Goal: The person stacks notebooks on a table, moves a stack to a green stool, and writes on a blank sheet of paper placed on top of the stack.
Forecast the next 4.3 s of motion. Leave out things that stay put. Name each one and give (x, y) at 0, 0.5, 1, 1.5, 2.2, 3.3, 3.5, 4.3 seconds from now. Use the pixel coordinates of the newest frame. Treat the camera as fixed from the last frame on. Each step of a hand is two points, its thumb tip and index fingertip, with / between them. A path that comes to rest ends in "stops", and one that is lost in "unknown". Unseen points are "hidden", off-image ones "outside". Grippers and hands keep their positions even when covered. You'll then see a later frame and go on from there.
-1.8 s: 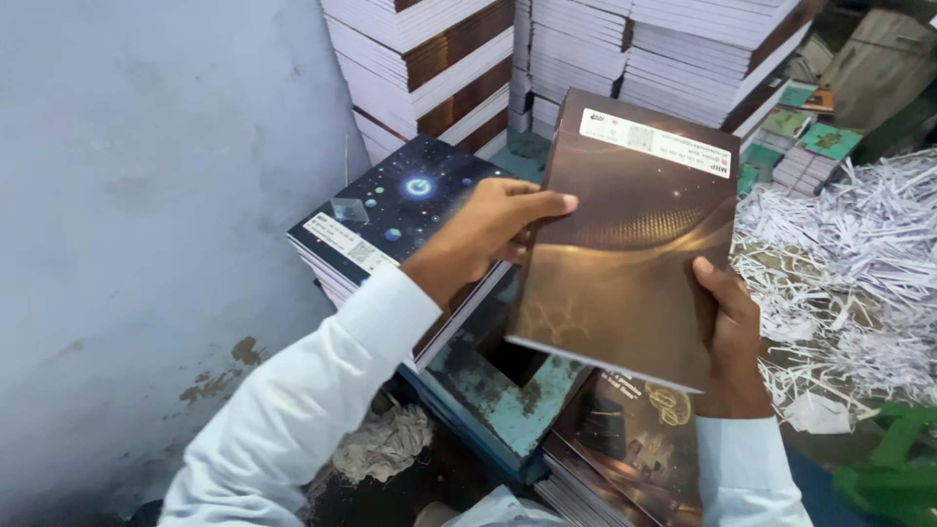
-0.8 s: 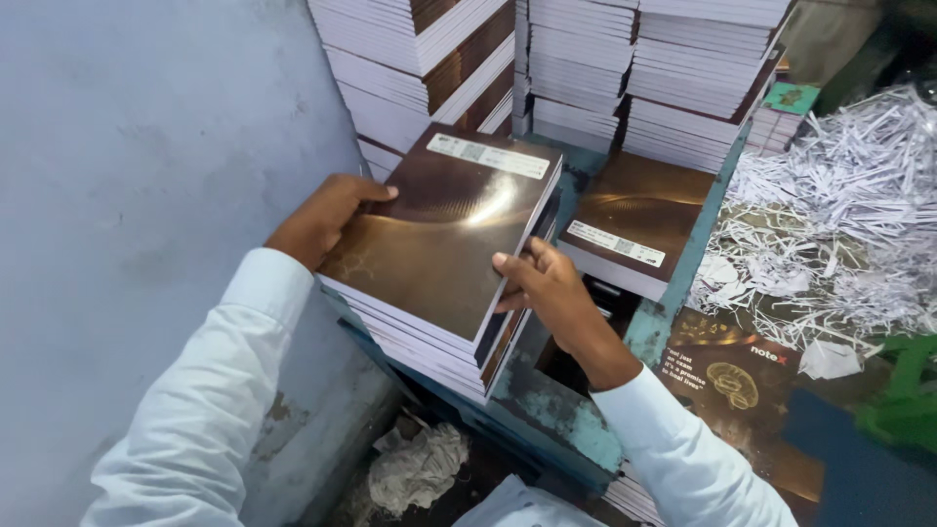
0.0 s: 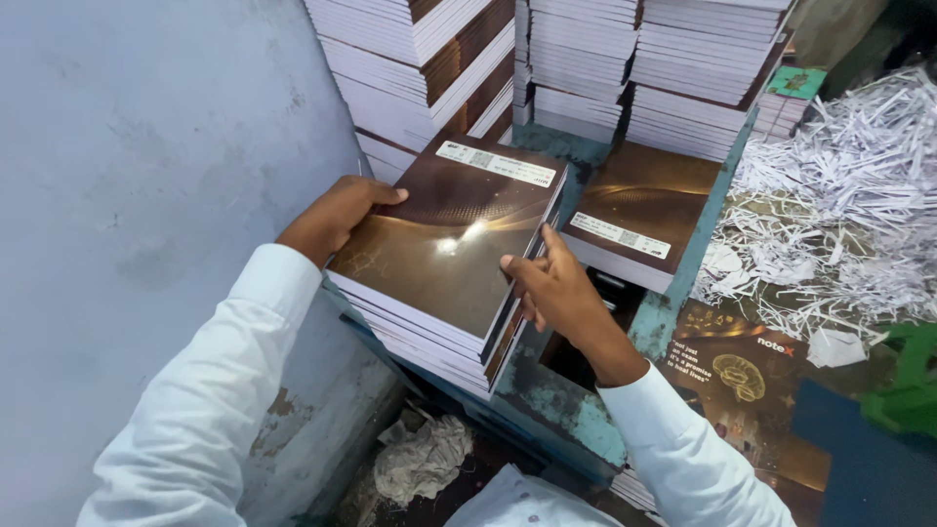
brown glossy notebook bundle: (451, 237) (454, 230) (452, 230) (454, 233) (460, 234) (462, 221) stops
stack of mixed-cover notebooks: (447, 296) (447, 296) (447, 296) (447, 296) (447, 296) (472, 280) (471, 279) (478, 284)
left hand: (401, 192)/(404, 204) (401, 186)/(404, 201) (397, 183)/(404, 193) (408, 185)/(400, 191) (408, 190)/(393, 191) (378, 353)/(395, 353) (405, 357)/(431, 359) (393, 342)/(425, 347)
right hand: (508, 261)/(549, 224) (511, 257)/(543, 224) (499, 269)/(540, 235) (501, 275)/(536, 237) (502, 274)/(542, 239) (554, 257)/(548, 234) (546, 251)/(534, 237) (556, 279)/(545, 265)

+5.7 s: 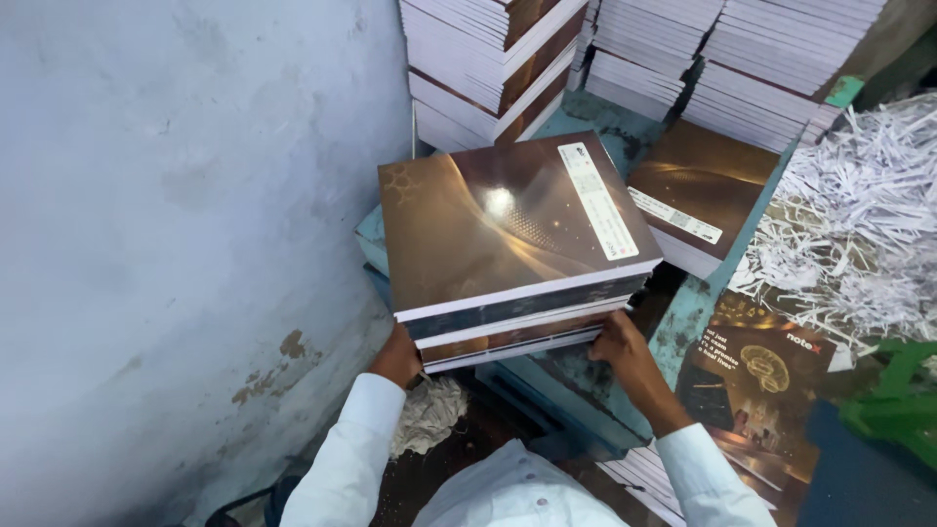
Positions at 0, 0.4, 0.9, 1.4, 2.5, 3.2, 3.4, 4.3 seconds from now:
brown glossy notebook bundle: (512, 222) (500, 250) (506, 254) (507, 251) (505, 265) (503, 274) (503, 285) (426, 378)
stack of mixed-cover notebooks: (514, 285) (496, 301) (496, 303) (495, 300) (490, 307) (491, 310) (493, 318) (436, 394)
left hand: (423, 320)/(432, 315) (402, 349)/(407, 332) (389, 339)/(395, 324) (385, 335)/(389, 315) (388, 305)/(393, 293) (384, 295)/(395, 292) (378, 291)/(395, 290) (327, 485)/(318, 456)
right hand: (597, 345)/(593, 317) (585, 378)/(574, 351) (580, 394)/(574, 374) (576, 386)/(560, 376) (566, 389)/(557, 386) (530, 443)/(526, 421) (531, 426)/(531, 405) (520, 392)/(510, 376)

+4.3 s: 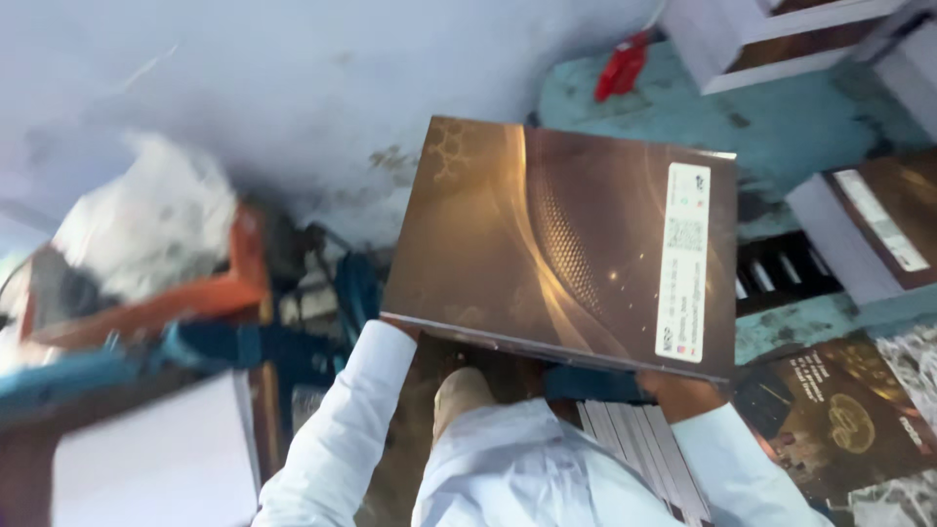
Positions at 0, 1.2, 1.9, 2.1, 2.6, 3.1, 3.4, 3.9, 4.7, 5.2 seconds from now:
brown glossy notebook bundle: (568, 243) (273, 412) (176, 459) (170, 452) (100, 480) (68, 526) outside outside outside outside
stack of mixed-cover notebooks: (562, 263) (283, 425) (190, 464) (184, 456) (118, 483) outside outside outside outside outside
left hand: (446, 259)/(450, 238) outside/(183, 517) outside outside outside outside outside outside outside outside
right hand: (633, 312)/(631, 296) (292, 374)/(284, 365) (186, 403)/(180, 404) (190, 405)/(186, 408) (179, 400)/(176, 405) (173, 443)/(174, 446) (169, 485)/(175, 486) outside outside outside

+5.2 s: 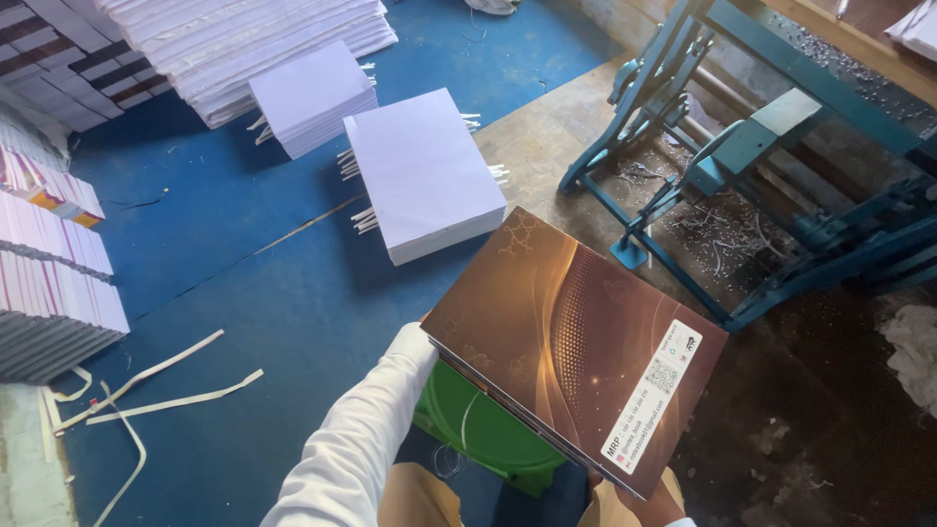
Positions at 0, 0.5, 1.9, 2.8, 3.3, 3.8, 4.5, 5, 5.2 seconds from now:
brown glossy notebook bundle: (577, 344) (572, 356) (561, 308) (547, 310) (542, 318) (538, 319) (523, 343) (537, 357) (537, 357)
stack of mixed-cover notebooks: (570, 357) (566, 365) (560, 316) (548, 315) (545, 325) (540, 325) (528, 348) (544, 361) (544, 361)
left hand: (496, 316)/(503, 310) (488, 323)/(494, 318) (526, 327)/(508, 346) (526, 335)/(494, 349) (526, 338)/(504, 354) (523, 342)/(499, 359) (544, 364)/(523, 349) (529, 353)/(520, 330) (540, 355)/(531, 328)
right hand: (626, 420)/(601, 416) (622, 382)/(595, 378) (594, 283)/(605, 273) (578, 290)/(589, 296) (579, 293)/(586, 290) (574, 301)/(578, 295) (556, 330)/(568, 331) (656, 266)/(644, 250) (734, 209)/(729, 189)

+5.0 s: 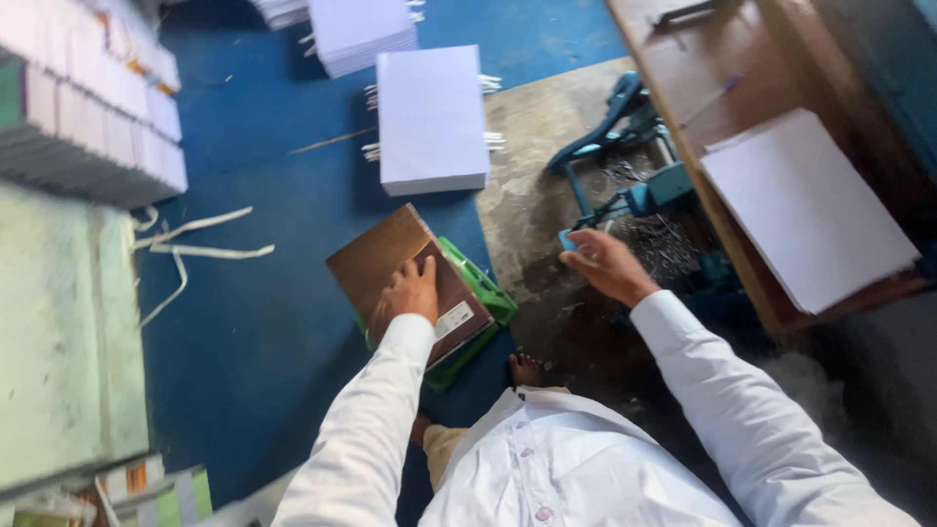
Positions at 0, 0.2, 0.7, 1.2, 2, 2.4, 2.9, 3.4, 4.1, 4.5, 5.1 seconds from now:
blank white paper sheet: (808, 209) (808, 209) (808, 209) (815, 213) (856, 229) (717, 203) (562, 252) (421, 288) (401, 313) (411, 309) (412, 307)
left hand: (423, 280)/(427, 257) (430, 286)/(437, 260) (430, 288)/(437, 256) (425, 289)/(432, 258) (497, 272)/(484, 241) (539, 235)/(532, 248) (513, 253)/(507, 254) (386, 318)/(385, 309) (356, 346)/(355, 350) (369, 345)/(366, 354) (371, 333)/(352, 330)
right hand: (565, 256)/(570, 236) (660, 235)/(669, 213) (740, 223)/(757, 216) (761, 209)/(760, 214) (812, 212)/(812, 220) (683, 229)/(679, 230) (539, 310)/(520, 303) (471, 331)/(466, 319) (440, 327)/(432, 299) (438, 328)/(429, 291) (437, 324)/(432, 284)

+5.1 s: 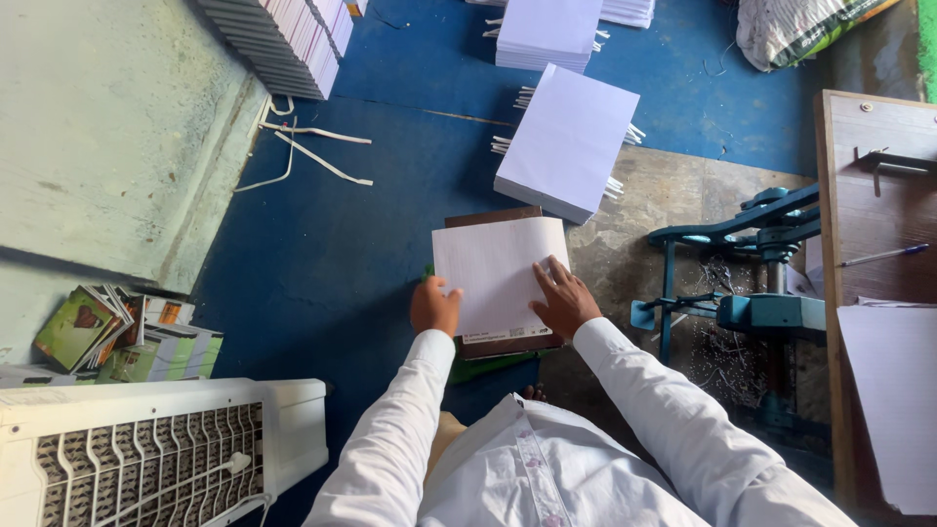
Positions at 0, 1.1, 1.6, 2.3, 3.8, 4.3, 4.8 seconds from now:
blue-capped ballpoint pen: (884, 255) (884, 255) (884, 255) (897, 229) (660, 275) (553, 294) (547, 284)
left hand: (459, 291)/(439, 281) (474, 303)/(459, 298) (472, 305)/(458, 296) (470, 301)/(451, 297) (478, 297)/(460, 264) (493, 304)/(473, 271) (485, 302)/(481, 265)
right hand: (532, 304)/(539, 263) (527, 307)/(551, 252) (573, 277)/(597, 252) (872, 220)/(901, 231) (643, 269)/(649, 269) (535, 287)/(528, 280) (523, 277)/(522, 272)

